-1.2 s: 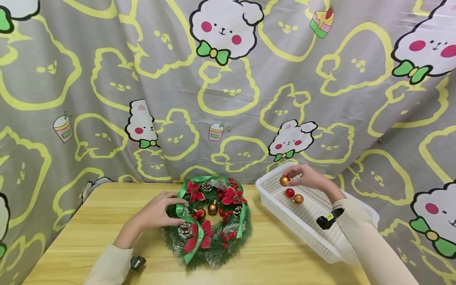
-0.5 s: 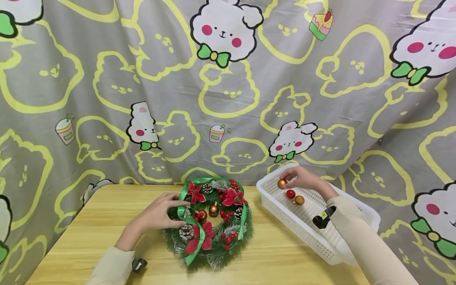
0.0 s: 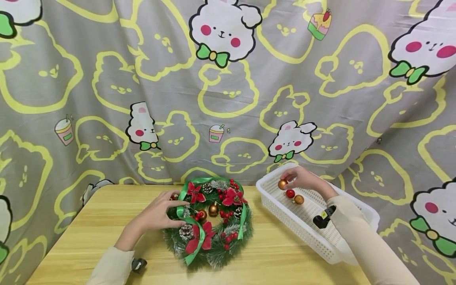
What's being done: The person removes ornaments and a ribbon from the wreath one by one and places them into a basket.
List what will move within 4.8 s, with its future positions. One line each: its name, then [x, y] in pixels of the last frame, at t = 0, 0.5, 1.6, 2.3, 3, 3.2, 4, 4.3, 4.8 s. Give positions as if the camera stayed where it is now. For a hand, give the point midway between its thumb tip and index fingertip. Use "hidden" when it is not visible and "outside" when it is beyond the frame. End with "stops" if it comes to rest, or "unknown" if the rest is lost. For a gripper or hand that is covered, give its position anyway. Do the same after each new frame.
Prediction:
gold ball ornament: [283, 184] [282, 185] [280, 194] [281, 198] stops
right hand: [284, 186] [283, 187] [280, 196] [282, 199] [283, 195] [282, 191] [249, 171] [232, 178] [211, 194]

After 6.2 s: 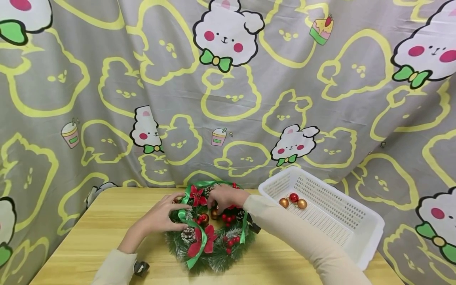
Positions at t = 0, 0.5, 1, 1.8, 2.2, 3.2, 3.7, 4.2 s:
gold ball ornament: [215, 214] [216, 214] [216, 214] [212, 207] [213, 203] [231, 184] [256, 176] [277, 178]
right hand: [213, 214] [214, 215] [214, 215] [211, 210] [213, 205] [231, 185] [258, 178] [279, 179]

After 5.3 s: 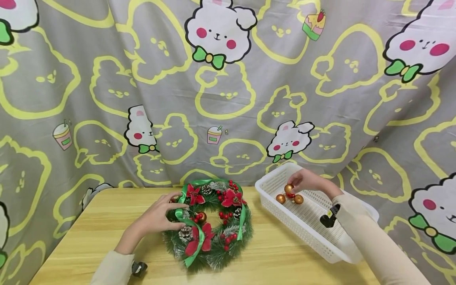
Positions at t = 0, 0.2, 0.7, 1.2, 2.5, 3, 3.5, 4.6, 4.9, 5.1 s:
gold ball ornament: [289, 189] [290, 192] [290, 199] [288, 199] [287, 202] [290, 202] stops
right hand: [291, 190] [292, 194] [292, 200] [290, 202] [289, 205] [290, 204] [291, 202] [247, 175] [230, 176] [219, 179]

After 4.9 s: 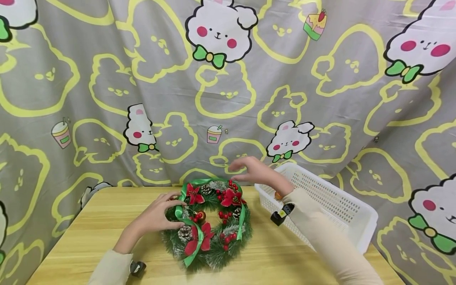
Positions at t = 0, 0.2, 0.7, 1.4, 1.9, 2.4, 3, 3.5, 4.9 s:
right hand: [230, 176] [219, 178] [202, 188] [195, 203] [192, 208] [191, 212] [192, 215] [191, 209] [199, 201]

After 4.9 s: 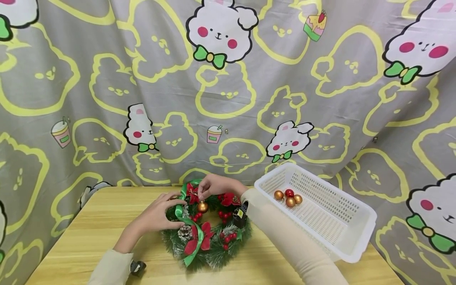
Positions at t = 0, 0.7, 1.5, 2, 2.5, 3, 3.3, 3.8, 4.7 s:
gold ball ornament: [202, 207] [218, 199] [256, 191] [280, 191] [290, 193] [298, 193] [302, 197] [305, 202] [303, 207]
right hand: [199, 200] [216, 192] [257, 185] [282, 184] [294, 187] [302, 188] [306, 192] [309, 197] [306, 201]

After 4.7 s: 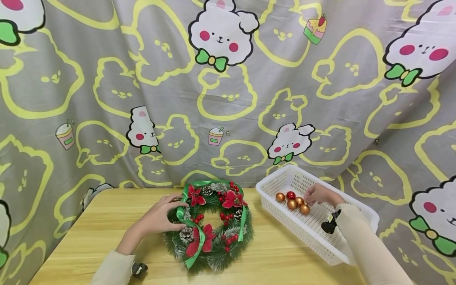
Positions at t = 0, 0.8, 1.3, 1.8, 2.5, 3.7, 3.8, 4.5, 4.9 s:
right hand: [308, 203] [308, 203] [308, 203] [308, 200] [307, 195] [257, 166] [253, 166] [228, 174] [224, 176]

